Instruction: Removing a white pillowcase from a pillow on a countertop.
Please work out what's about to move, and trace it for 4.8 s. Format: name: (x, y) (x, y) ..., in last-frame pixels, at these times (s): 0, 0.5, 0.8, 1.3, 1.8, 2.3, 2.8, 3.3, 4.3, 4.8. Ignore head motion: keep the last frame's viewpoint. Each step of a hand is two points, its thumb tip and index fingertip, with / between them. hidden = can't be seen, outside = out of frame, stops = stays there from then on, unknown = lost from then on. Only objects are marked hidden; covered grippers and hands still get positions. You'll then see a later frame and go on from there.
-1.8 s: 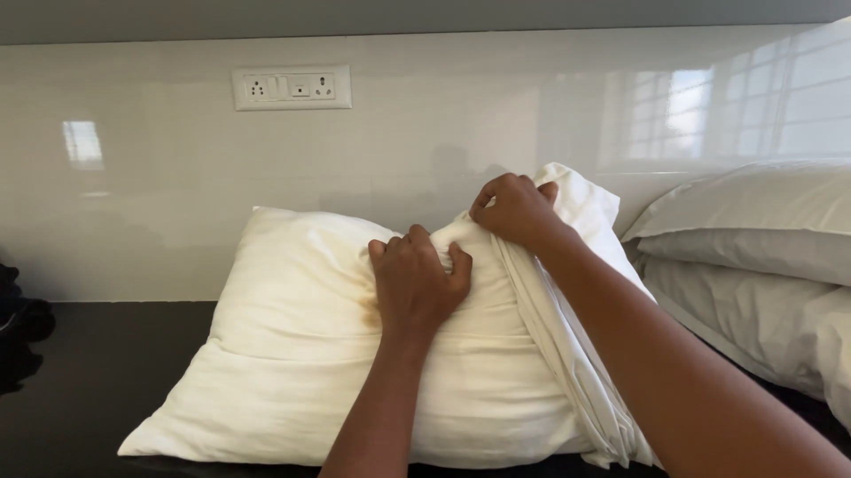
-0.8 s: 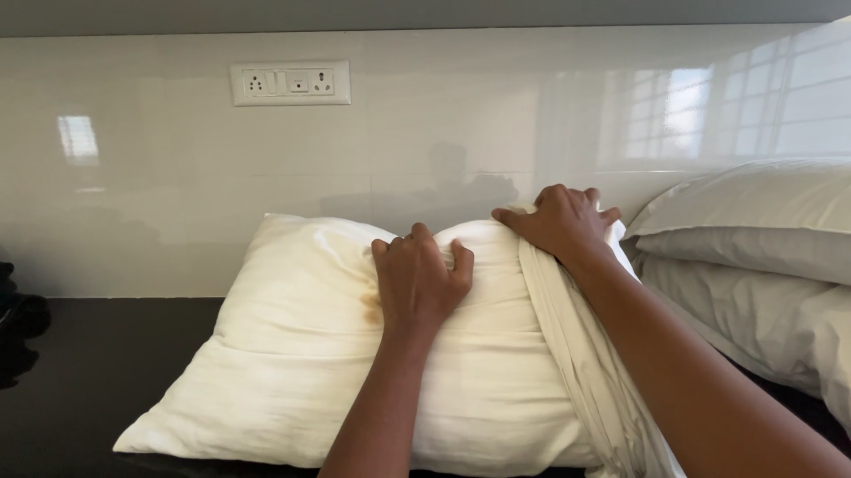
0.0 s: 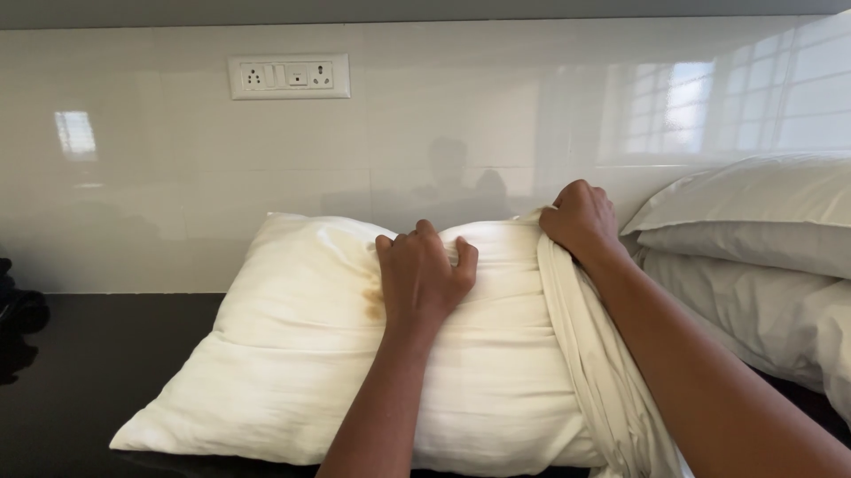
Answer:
white pillow with brown stain: (379, 345) (380, 344) (379, 346) (379, 345) (374, 352) (384, 345) (382, 339) (383, 331) (399, 332) (399, 332)
white pillowcase: (594, 345) (605, 347) (615, 347) (599, 351) (598, 377) (606, 382) (611, 378) (602, 371) (592, 355) (592, 355)
left hand: (459, 242)/(438, 257) (463, 242)/(442, 257) (462, 241)/(441, 256) (461, 238)/(437, 256) (459, 249)/(438, 261) (509, 285)/(490, 283) (548, 367)/(506, 268) (542, 342)/(506, 270) outside unknown
right hand: (549, 216)/(558, 213) (548, 225)/(571, 229) (557, 223)/(579, 231) (536, 237)/(568, 210) (534, 281)/(563, 248) (557, 297)/(571, 278) (566, 307)/(576, 271) (557, 304)/(568, 291) (536, 334)/(552, 284) (537, 342)/(552, 287)

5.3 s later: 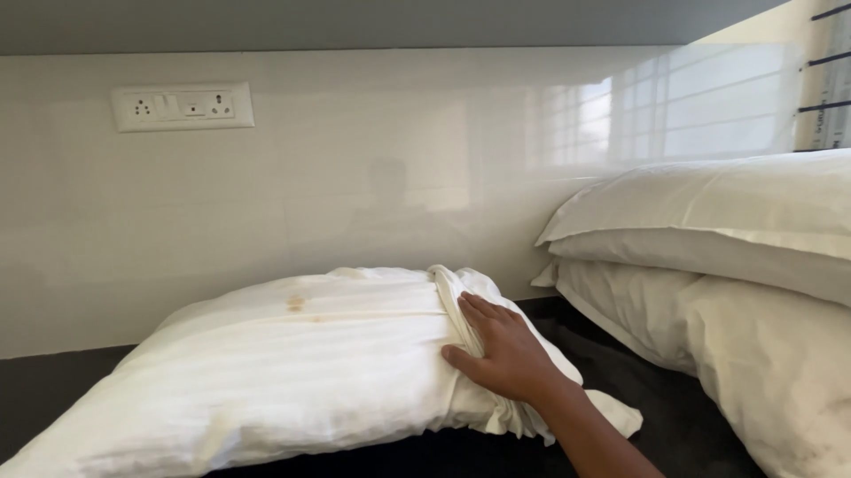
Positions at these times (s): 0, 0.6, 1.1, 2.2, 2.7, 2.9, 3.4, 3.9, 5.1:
white pillow with brown stain: (298, 365) (301, 367) (302, 352) (291, 347) (291, 345) (290, 346) (294, 345) (292, 346) (294, 355)
white pillowcase: (508, 358) (508, 358) (492, 342) (476, 317) (479, 315) (481, 315) (488, 311) (483, 312) (481, 337)
left hand: (444, 462)/(426, 419) (464, 449)/(464, 334) (428, 369)/(420, 315) (421, 348)/(431, 320) (411, 348)/(425, 324) (414, 347)/(423, 324) (458, 364)/(459, 324) (448, 355)/(454, 334) (425, 339)/(395, 306)
right hand: (448, 353)/(465, 301) (463, 349)/(465, 298) (439, 385)/(442, 305) (470, 358)/(505, 298) (487, 346)/(500, 298) (493, 342)/(503, 299) (485, 340)/(526, 317) (498, 340)/(504, 326) (467, 323)/(467, 311)

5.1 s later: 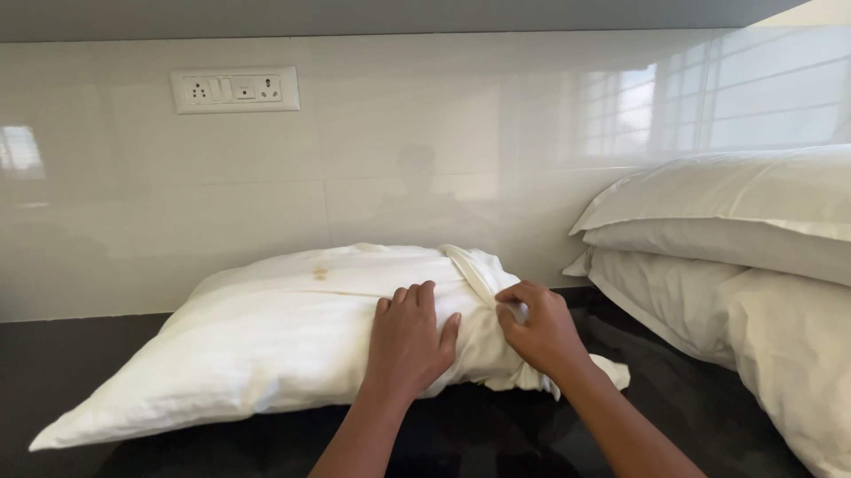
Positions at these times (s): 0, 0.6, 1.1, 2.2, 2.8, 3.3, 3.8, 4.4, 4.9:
left hand: (457, 323)/(428, 290) (451, 347)/(433, 355) (451, 368)/(431, 367) (430, 266)/(406, 262) (416, 265)/(395, 264) (415, 264)/(395, 260) (417, 262)/(395, 259) stops
right hand: (500, 310)/(499, 298) (475, 305)/(495, 314) (453, 309)/(505, 264) (464, 304)/(499, 268) (442, 269)/(462, 220) (405, 231)/(448, 196) (447, 214)/(465, 202) (459, 210)/(482, 198) (473, 211)/(484, 224)

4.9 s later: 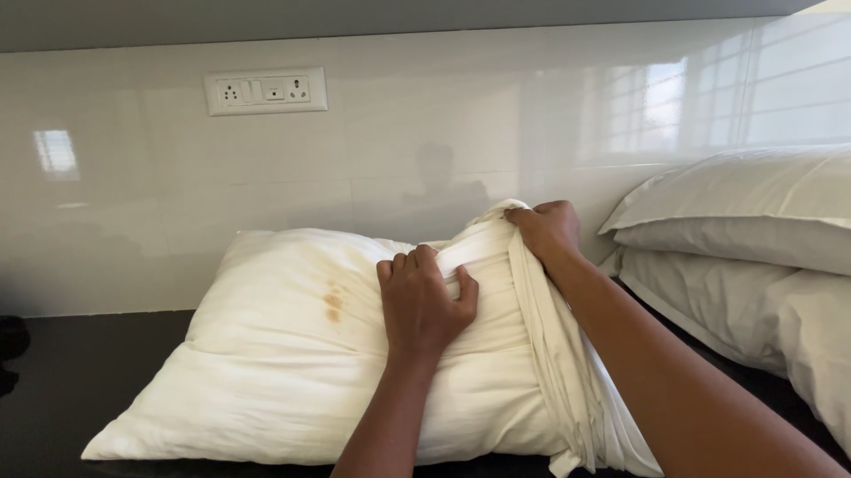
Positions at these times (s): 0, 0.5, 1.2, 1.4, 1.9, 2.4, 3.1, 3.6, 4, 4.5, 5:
white pillowcase: (565, 339) (570, 342) (574, 347) (571, 347) (579, 351) (572, 356) (575, 375) (579, 370) (580, 368) (579, 371) (571, 359)
left hand: (460, 270)/(436, 265) (460, 271)/(436, 264) (461, 271)/(436, 264) (461, 271)/(437, 269) (462, 271)/(436, 264) (458, 269)/(434, 271) (449, 268)/(434, 263) (458, 273)/(444, 248) (513, 317)/(506, 280) (531, 387)/(504, 276) (527, 348)/(507, 283)
right hand: (509, 214)/(519, 228) (519, 214)/(533, 236) (533, 220)/(542, 242) (530, 216)/(538, 244) (544, 230)/(548, 246) (533, 233)/(549, 239) (512, 285)/(544, 235) (538, 285)/(543, 256) (536, 286)/(536, 269) (530, 307)/(545, 269) (521, 314)/(544, 284)

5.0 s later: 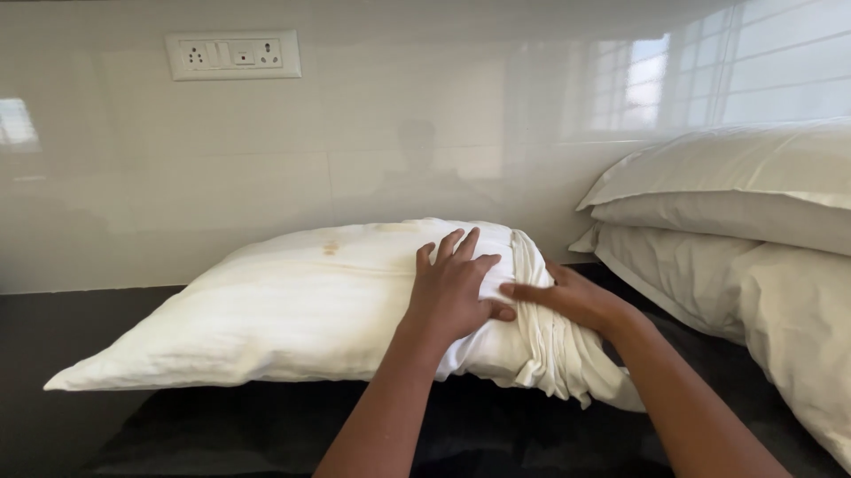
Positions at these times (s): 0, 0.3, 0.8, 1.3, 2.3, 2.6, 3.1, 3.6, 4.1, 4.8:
left hand: (512, 324)/(493, 259) (492, 312)/(503, 271) (521, 365)/(511, 273) (512, 345)/(506, 272) (497, 363)/(508, 272) (503, 361)/(514, 271) (509, 328)/(529, 287) (508, 325)/(526, 284) (506, 320)/(522, 284) (504, 308)/(516, 284)
right hand: (507, 290)/(531, 261) (509, 317)/(530, 257) (521, 314)/(529, 261) (510, 297)/(525, 285) (563, 316)/(537, 289) (555, 311)/(544, 311) (547, 299)/(546, 309) (556, 316)/(551, 313) (564, 320)/(554, 314) (570, 320)/(581, 313)

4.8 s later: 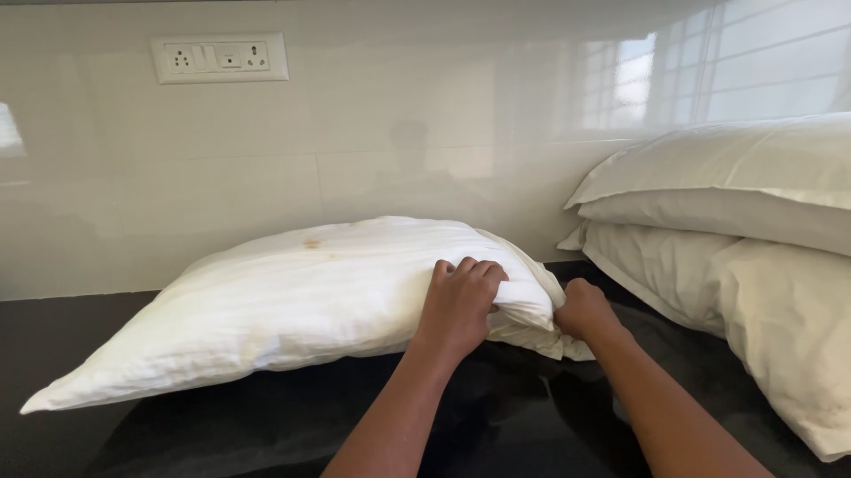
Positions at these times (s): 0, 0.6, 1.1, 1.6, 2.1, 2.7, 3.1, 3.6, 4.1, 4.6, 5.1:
white pillow with brown stain: (332, 295) (331, 296) (329, 297) (326, 293) (325, 301) (318, 308) (320, 306) (316, 307) (329, 309) (332, 302) (321, 312)
white pillowcase: (556, 325) (557, 335) (552, 339) (545, 336) (563, 340) (551, 345) (542, 298) (549, 327) (548, 306) stops
left hand: (490, 307)/(502, 283) (500, 323)/(504, 279) (503, 344)/(496, 263) (457, 292)/(478, 259) (480, 279)/(456, 295) (442, 258)/(422, 289) (440, 261)/(419, 291) (439, 262)/(419, 290) (323, 242)/(323, 259) (346, 324)/(338, 370) (313, 335)/(228, 387)
right hand: (557, 317)/(568, 310) (522, 266)/(535, 279) (529, 264)/(516, 291) (539, 259)/(529, 309) (516, 266)/(530, 293) (511, 282)/(511, 298) (501, 329)/(503, 320) (510, 287)/(521, 293) (492, 265)/(497, 269) (496, 256)/(480, 263) (472, 268)/(451, 278)

